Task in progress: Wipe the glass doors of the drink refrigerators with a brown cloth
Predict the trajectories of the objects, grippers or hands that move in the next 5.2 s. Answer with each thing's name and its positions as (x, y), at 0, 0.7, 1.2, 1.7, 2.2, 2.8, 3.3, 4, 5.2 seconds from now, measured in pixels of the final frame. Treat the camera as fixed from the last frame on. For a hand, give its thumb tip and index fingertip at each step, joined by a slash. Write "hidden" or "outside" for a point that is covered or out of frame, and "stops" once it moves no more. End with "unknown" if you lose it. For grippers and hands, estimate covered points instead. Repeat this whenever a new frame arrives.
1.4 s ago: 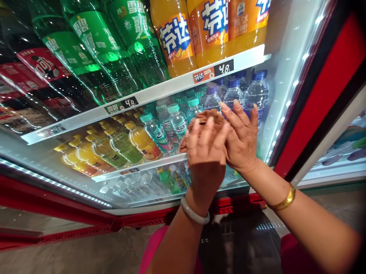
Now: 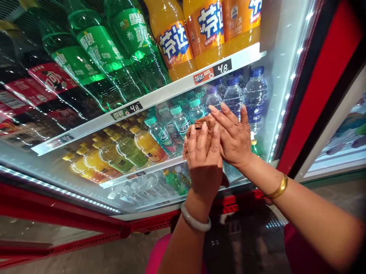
brown cloth: (201, 139) (176, 133) (190, 133) (200, 137) (190, 140) (160, 143) (160, 145) (185, 148) (137, 153)
left hand: (209, 147)/(212, 126) (194, 145)/(194, 119) (199, 145)/(206, 123) (205, 146)/(212, 125) (197, 147)/(202, 125) (175, 150)/(166, 128) (176, 151)/(168, 129) (189, 155)/(195, 137) (150, 155)/(139, 135)
right hand: (215, 135)/(209, 116) (213, 135)/(203, 115) (211, 137)/(203, 116) (213, 134)/(202, 116) (212, 135)/(202, 116) (211, 135)/(202, 117) (211, 136)/(204, 117) (212, 136)/(206, 118) (207, 137)/(199, 118)

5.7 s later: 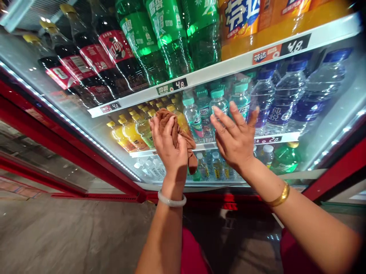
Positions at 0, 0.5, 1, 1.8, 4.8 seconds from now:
brown cloth: (172, 133) (168, 134) (175, 136) (168, 129) (139, 133)
left hand: (182, 138)/(181, 118) (179, 143)/(179, 122) (182, 143)/(179, 123) (182, 141)/(171, 112) (146, 145)/(139, 126)
right hand: (216, 133)/(206, 116) (204, 139)/(194, 126) (191, 135)/(177, 123) (184, 131)/(172, 119) unknown

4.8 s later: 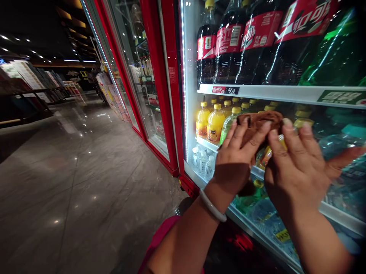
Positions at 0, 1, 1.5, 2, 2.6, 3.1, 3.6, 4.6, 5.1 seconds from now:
brown cloth: (256, 131) (242, 130) (228, 121) (199, 120) (203, 119) (200, 115) (211, 91) (225, 84) (294, 79)
left hand: (252, 147)/(267, 124) (242, 145)/(254, 129) (232, 136)/(240, 118) (205, 129)/(204, 108) (206, 127)/(202, 109) (202, 124)/(201, 105) (209, 99)/(212, 75) (230, 94)/(245, 52) (268, 102)/(321, 46)

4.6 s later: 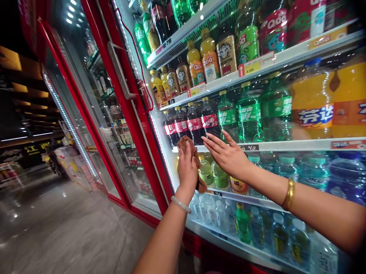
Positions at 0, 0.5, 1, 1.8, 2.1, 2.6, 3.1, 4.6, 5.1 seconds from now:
brown cloth: (189, 156) (215, 152) (210, 154) (223, 151) (231, 148) (238, 145) (273, 148) (304, 134) (337, 134)
left hand: (194, 159)/(192, 142) (212, 161)/(215, 144) (213, 158)/(214, 141) (226, 157)/(231, 139) (233, 155)/(239, 136) (243, 154)/(243, 134) (268, 162)/(281, 141) (303, 156)/(329, 129) (329, 157)/outside
right hand: (212, 154)/(201, 142) (225, 151)/(217, 137) (227, 152)/(223, 135) (249, 149)/(241, 133) (258, 148)/(250, 133) (284, 150)/(282, 130) (301, 151)/(299, 131) (342, 149)/(356, 124) outside

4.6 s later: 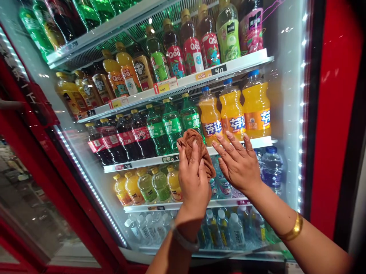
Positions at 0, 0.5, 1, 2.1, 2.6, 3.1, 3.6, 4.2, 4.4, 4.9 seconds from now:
brown cloth: (194, 150) (210, 149) (234, 148) (272, 147) (260, 144) (259, 137) (250, 135) (218, 124) (222, 129) (221, 137)
left hand: (199, 167)/(200, 147) (212, 166)/(217, 144) (234, 164)/(246, 142) (287, 170)/(279, 140) (253, 107)/(255, 87) (240, 96)/(240, 68) (235, 98)/(226, 69) (197, 104)/(189, 78) (201, 111)/(194, 85) (204, 112)/(196, 86)
right hand: (219, 158)/(214, 142) (228, 155)/(226, 137) (249, 149)/(250, 132) (286, 168)/(290, 140) (250, 120)/(255, 91) (243, 107)/(238, 90) (232, 99)/(222, 86) (198, 96)/(186, 93) (202, 106)/(192, 103) (200, 117)/(191, 114)

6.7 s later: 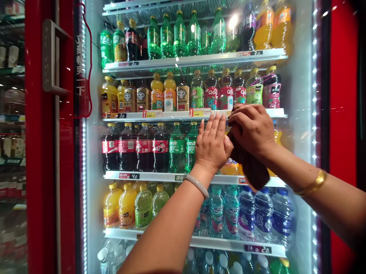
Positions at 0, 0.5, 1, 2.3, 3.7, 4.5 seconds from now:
brown cloth: (247, 151) (254, 139) (256, 152) (215, 144) (209, 150) (177, 157)
left hand: (224, 138)/(224, 115) (223, 138)/(224, 115) (225, 137)/(225, 116) (190, 129)/(192, 109) (178, 131)/(174, 112) (159, 135)/(156, 116)
right hand: (234, 124)/(227, 123) (241, 110)/(234, 110) (237, 134)/(232, 121) (204, 120)/(197, 117) (192, 132)/(186, 132) (165, 136)/(163, 134)

